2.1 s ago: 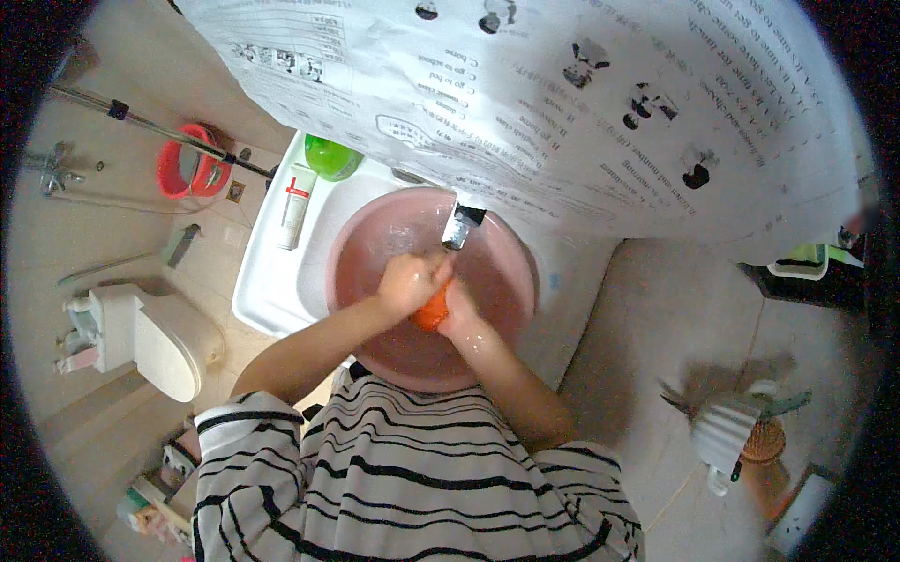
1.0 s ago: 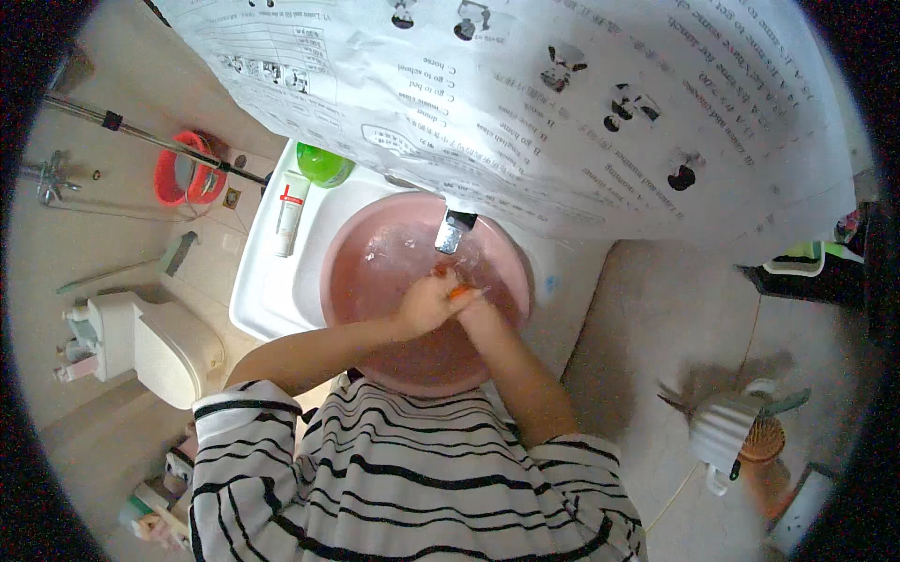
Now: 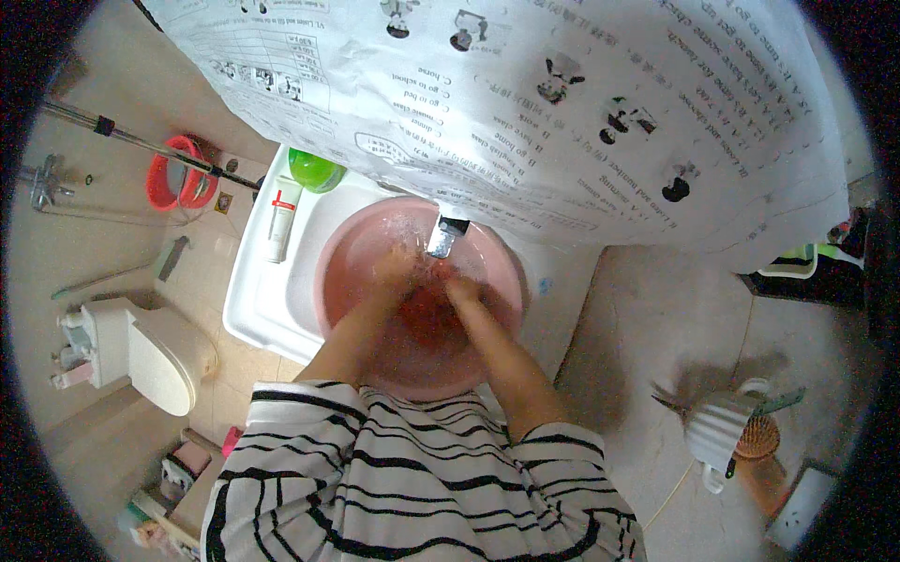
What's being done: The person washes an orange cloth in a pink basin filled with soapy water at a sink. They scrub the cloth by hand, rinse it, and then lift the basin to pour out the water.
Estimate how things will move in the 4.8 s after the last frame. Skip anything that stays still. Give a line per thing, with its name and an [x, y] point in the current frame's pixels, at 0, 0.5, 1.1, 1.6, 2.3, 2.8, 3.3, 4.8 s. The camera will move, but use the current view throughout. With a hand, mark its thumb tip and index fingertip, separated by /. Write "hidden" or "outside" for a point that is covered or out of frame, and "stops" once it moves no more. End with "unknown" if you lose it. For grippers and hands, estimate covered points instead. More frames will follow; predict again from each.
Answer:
orange cloth: [430, 306] [431, 285] [431, 306] [435, 273] [413, 313] [421, 297] [434, 287] [433, 268]
left hand: [422, 264]/[419, 251] [460, 303]/[442, 307] [421, 272]/[414, 256] [453, 278]/[446, 285] [415, 277]/[418, 253] [406, 261]/[403, 245] [361, 279]/[364, 265] [357, 260]/[351, 248]
right hand: [434, 264]/[437, 264] [436, 272]/[415, 275] [447, 278]/[451, 281] [452, 256]/[429, 258] [434, 287]/[440, 263] [441, 278]/[443, 273] [509, 299]/[512, 282] [531, 293]/[538, 279]

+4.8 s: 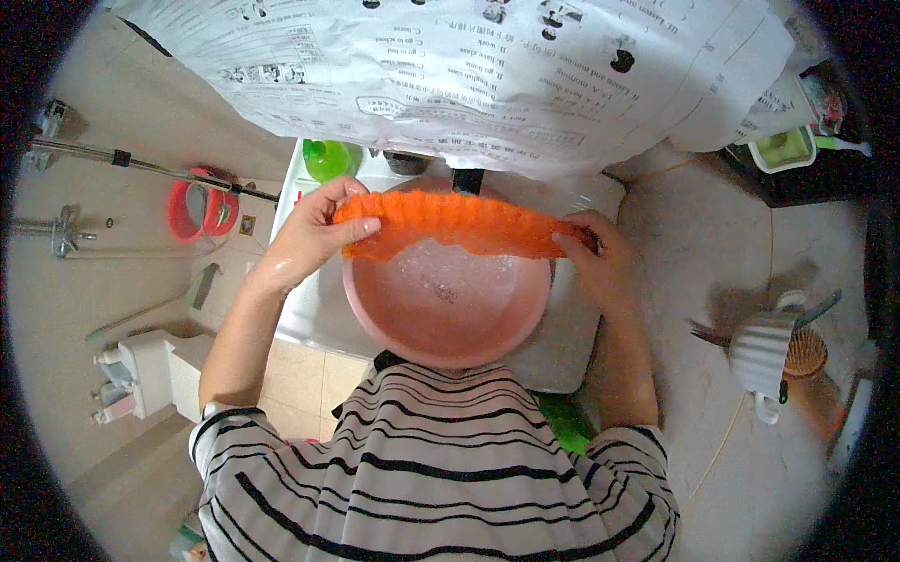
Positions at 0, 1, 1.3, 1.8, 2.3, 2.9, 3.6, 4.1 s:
orange cloth: [453, 225] [449, 251] [459, 258] [450, 258] [458, 265] [454, 282] [460, 267] [452, 289]
left hand: [377, 225]/[371, 216] [421, 265]/[425, 258] [393, 270]/[396, 263] [410, 241]/[417, 226] [459, 247]/[454, 245] [456, 250]/[442, 246] [464, 248]/[461, 249] [464, 257]/[449, 263]
right hand: [554, 240]/[559, 227] [458, 285]/[461, 283] [524, 269]/[524, 261] [498, 248]/[502, 228] [467, 239]/[471, 238] [469, 250]/[452, 258] [467, 242]/[452, 246] [453, 251]/[432, 255]

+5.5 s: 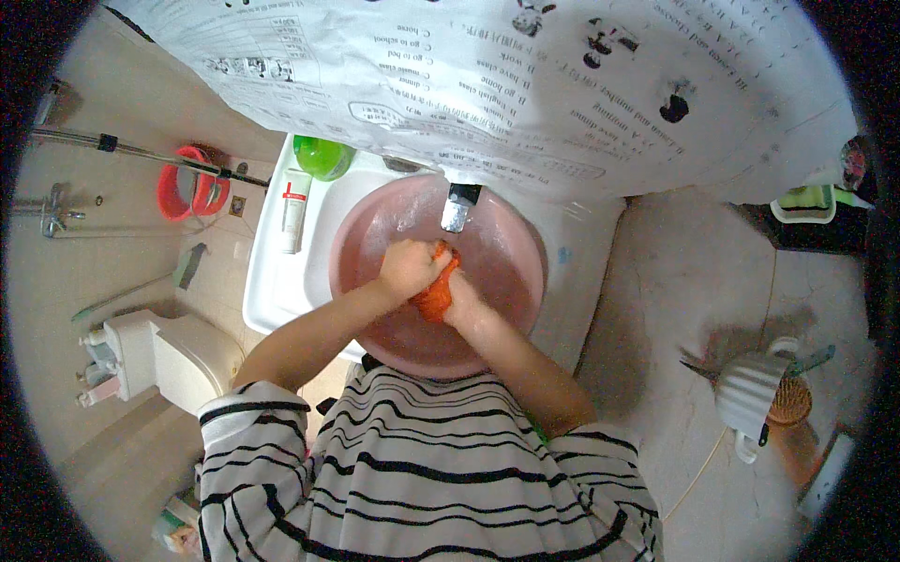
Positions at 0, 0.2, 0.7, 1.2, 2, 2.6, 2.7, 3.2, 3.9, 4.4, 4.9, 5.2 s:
orange cloth: [439, 284] [458, 266] [455, 254] [448, 273] [447, 278] [454, 280] [460, 282] [464, 288] [497, 285] [541, 320] [584, 324] [589, 329]
pink plastic basin: [437, 277] [437, 277] [437, 277] [437, 277] [437, 277] [437, 277] [437, 277] [437, 277] [437, 277] [441, 275] [457, 285] [465, 287]
left hand: [455, 259]/[438, 259] [479, 291]/[472, 280] [442, 247]/[433, 236] [437, 247]/[439, 249] [438, 257]/[433, 248] [438, 265]/[443, 257] [431, 253]/[437, 246] [425, 276]/[436, 262] [412, 281]/[413, 249] [353, 278]/[349, 256] [367, 278]/[373, 262] [374, 282]/[376, 266]
right hand: [442, 255]/[420, 255] [458, 256]/[439, 256] [454, 260]/[470, 239] [470, 255]/[471, 245] [442, 250]/[448, 249] [495, 260]/[471, 254] [495, 269]/[476, 255] [473, 270]/[458, 250] [511, 267]/[500, 248] [541, 291]/[538, 290] [581, 293]/[574, 290] [589, 299]/[586, 296]

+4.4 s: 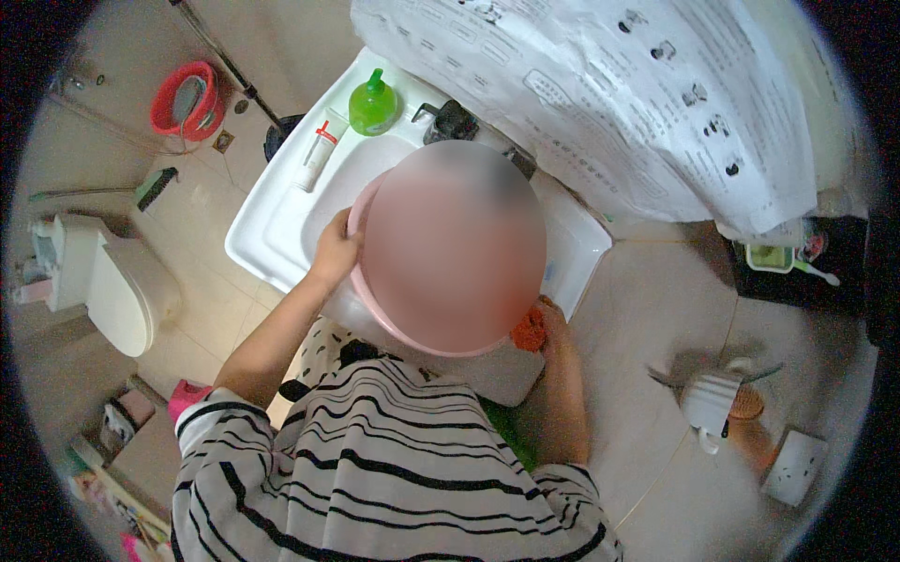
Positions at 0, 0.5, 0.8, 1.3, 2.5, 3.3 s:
orange cloth: [523, 323] [569, 330] [572, 336] [582, 346] [486, 336] [446, 335]
pink plastic basin: [449, 256] [469, 267] [474, 271] [479, 287] [393, 267] [351, 278]
left hand: [363, 233]/[362, 211] [381, 237]/[386, 225] [386, 243]/[387, 230] [390, 266]/[385, 253] [307, 277]/[298, 230] [240, 263]/[240, 225]
right hand: [531, 296]/[525, 296] [573, 302]/[566, 299] [577, 309]/[573, 307] [586, 315]/[582, 314] [489, 314]/[487, 302] [450, 307]/[446, 294]

